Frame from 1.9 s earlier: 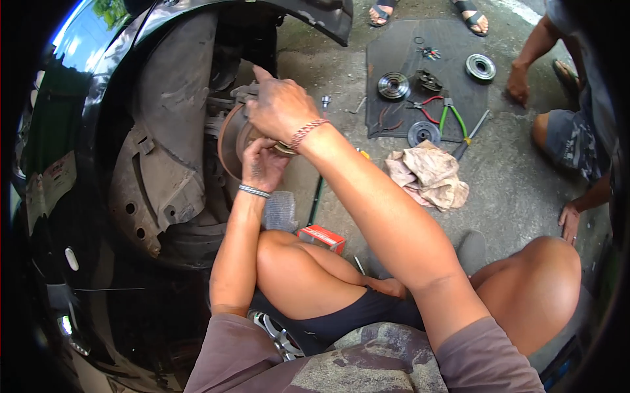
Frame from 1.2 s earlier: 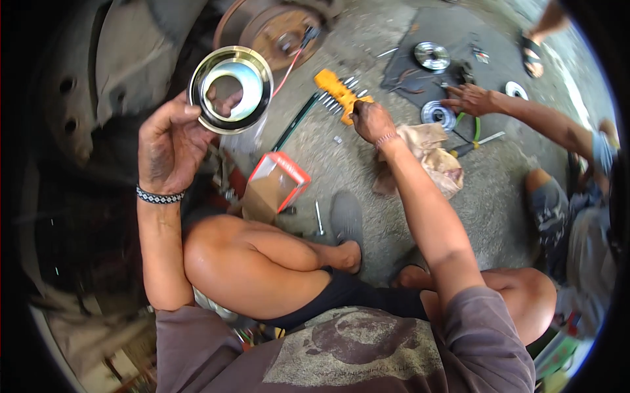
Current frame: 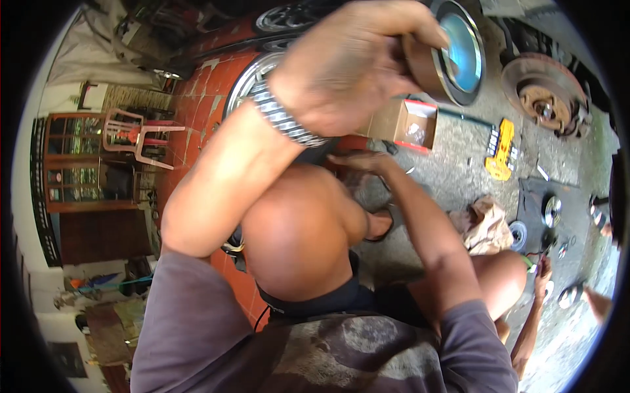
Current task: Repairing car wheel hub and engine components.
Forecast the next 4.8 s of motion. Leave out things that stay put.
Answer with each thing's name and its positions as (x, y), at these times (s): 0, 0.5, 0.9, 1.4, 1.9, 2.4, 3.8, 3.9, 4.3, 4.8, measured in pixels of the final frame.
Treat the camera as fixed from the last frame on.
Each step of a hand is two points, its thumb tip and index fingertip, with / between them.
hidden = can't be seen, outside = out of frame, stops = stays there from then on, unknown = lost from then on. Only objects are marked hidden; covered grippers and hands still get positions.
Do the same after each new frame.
metal clutch coil ring with red wire: (451, 53) (431, 110) (525, 147) (509, 160) (505, 157) (487, 131) (492, 130) (491, 129) (486, 119) (487, 124)
black flashlight: hidden hidden (575, 185) (577, 161) (588, 176) (601, 142) hidden hidden hidden (607, 143)
left hand: (435, 24)/(457, 43) (428, 110)/(444, 107) (519, 133)/(523, 141) (506, 150)/(507, 154) (501, 148)/(502, 149) (483, 126)/(485, 124) (487, 126)/(489, 123) (487, 126)/(489, 123) (483, 120)/(484, 113) (483, 120)/(485, 115)
right hand: (334, 158)/(341, 168) (349, 182)/(351, 182) (581, 194)/(566, 182) (589, 165)/(585, 153) (602, 187)/(593, 167) (601, 141)/(591, 135) unknown

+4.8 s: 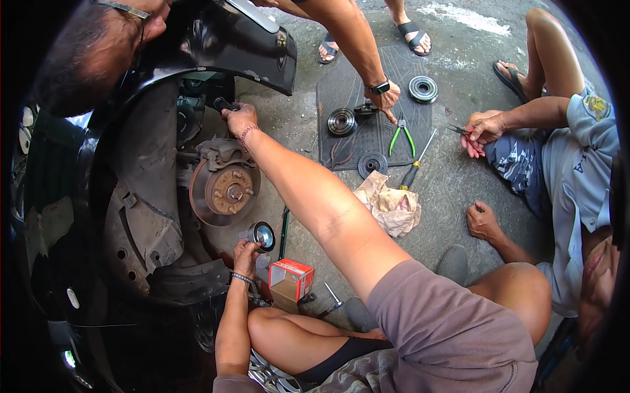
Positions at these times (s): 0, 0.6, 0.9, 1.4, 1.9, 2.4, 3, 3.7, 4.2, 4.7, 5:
black flashlight: (225, 105) (227, 105) (230, 102) (226, 105) (230, 99) (226, 97) (226, 93) (229, 91) (229, 92) (234, 97) (244, 93)
right hand: (223, 111)/(233, 105) (226, 111)/(235, 106) (227, 110)/(236, 105) (225, 111)/(234, 103) (228, 106)/(236, 99) (229, 101)/(235, 94) (225, 99)/(233, 90) (224, 96)/(235, 89) (224, 97)/(235, 90) (228, 102)/(238, 95) (236, 99)/(245, 93)

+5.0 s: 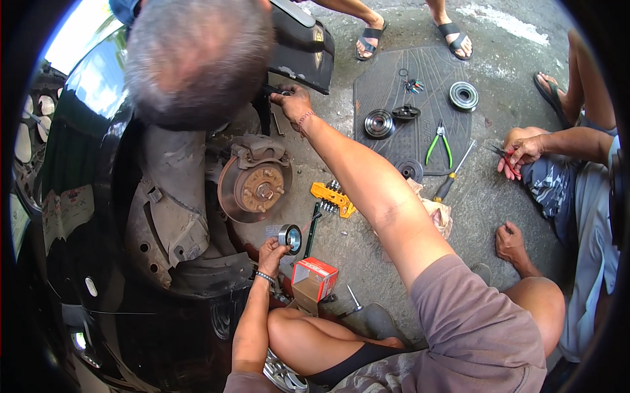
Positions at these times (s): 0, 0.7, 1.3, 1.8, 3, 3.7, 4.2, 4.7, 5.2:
black flashlight: (278, 91) (280, 91) (282, 90) (293, 87) hidden hidden hidden hidden hidden
right hand: (269, 97)/(278, 90) (282, 97)/(286, 87) (280, 95)/(286, 90) (282, 93)/(286, 88) (289, 89)/(293, 81) (296, 81)/(289, 71) (302, 82)/(300, 69) (294, 90)/(297, 72) (292, 86)/(294, 71)

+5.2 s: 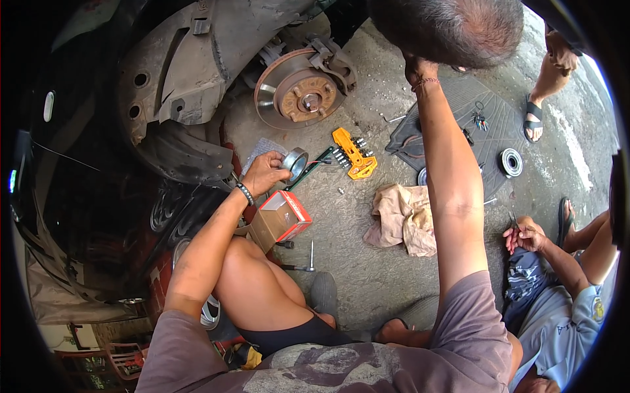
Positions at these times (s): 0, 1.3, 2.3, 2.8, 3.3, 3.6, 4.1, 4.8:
metal clutch coil ring with red wire: (294, 166) (303, 194) (311, 186) (357, 195) (339, 187) (326, 191) (317, 196) (290, 172)
black flashlight: hidden (400, 37) (388, 78) (421, 115) (401, 181) (390, 185) (385, 179) (396, 174)
left hand: (288, 175)/(287, 164) (295, 209)/(294, 190) (307, 201)/(307, 182) (347, 207)/(349, 186) (330, 200)/(330, 185) (313, 205)/(316, 185) (305, 205)/(309, 188) (277, 183)/(281, 167)
right hand: (407, 39)/(416, 30) (406, 42)/(408, 41) (398, 97)/(394, 96) (421, 114)/(414, 112) (405, 173)/(396, 176) (393, 179)/(385, 180) (387, 175)/(379, 177) (404, 167)/(390, 165)

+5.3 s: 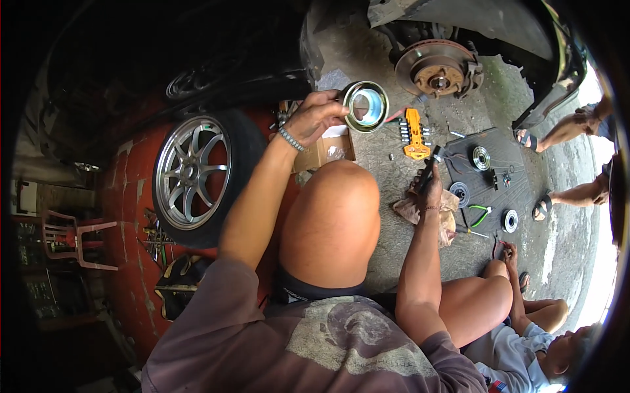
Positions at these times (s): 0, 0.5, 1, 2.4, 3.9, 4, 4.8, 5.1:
metal clutch coil ring with red wire: (364, 106) (242, 141) (220, 153) (268, 139) (263, 137) (259, 138) (328, 88) (370, 139)
black flashlight: (427, 170) (307, 197) (292, 210) (326, 155) hidden hidden hidden hidden
left hand: (345, 107)/(355, 100) (233, 159)/(234, 140) (212, 169)/(214, 151) (257, 160)/(255, 142) (244, 154)/(251, 136) (242, 154)/(248, 137) (285, 115)/(324, 85) (349, 164)/(371, 131)
right hand: (435, 165)/(424, 161) (318, 200)/(315, 197) (308, 207)/(300, 208) (330, 165)/(327, 156) (274, 194)/(272, 184) (273, 194)/(270, 184) (522, 199)/(539, 196) (503, 222)/(521, 220)

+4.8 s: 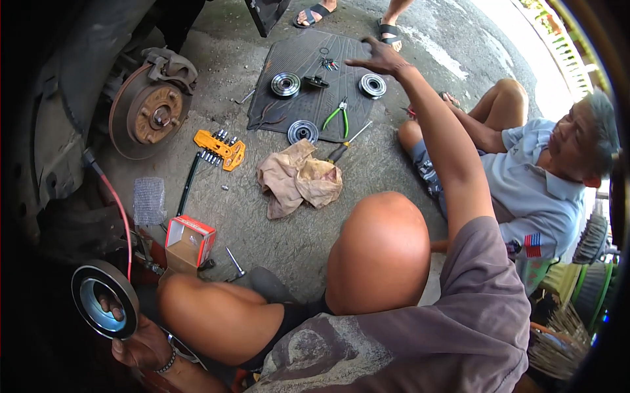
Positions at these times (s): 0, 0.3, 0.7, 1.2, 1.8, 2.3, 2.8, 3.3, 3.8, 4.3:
metal clutch coil ring with red wire: (104, 300) (145, 290) (184, 270) (186, 252) (197, 245) (255, 162) (304, 90) (269, 104) (299, 91) hidden
left hand: (117, 347)/(101, 302) (152, 336)/(137, 288) (186, 307)/(171, 272) (185, 283)/(172, 254) (195, 276)/(186, 249) (248, 183)/(239, 165) (289, 119)/(281, 91) (232, 158)/(263, 89) (285, 133)/(292, 111) (276, 132)/(281, 94)
right hand: (347, 69)/(363, 42) (368, 95)/(383, 72) (360, 89)/(373, 68) (358, 104)/(369, 86) (349, 102)/(364, 85) (356, 91)/(370, 75) (307, 162)/outside (240, 193)/(202, 10) (246, 160)/outside (228, 164)/(213, 38)

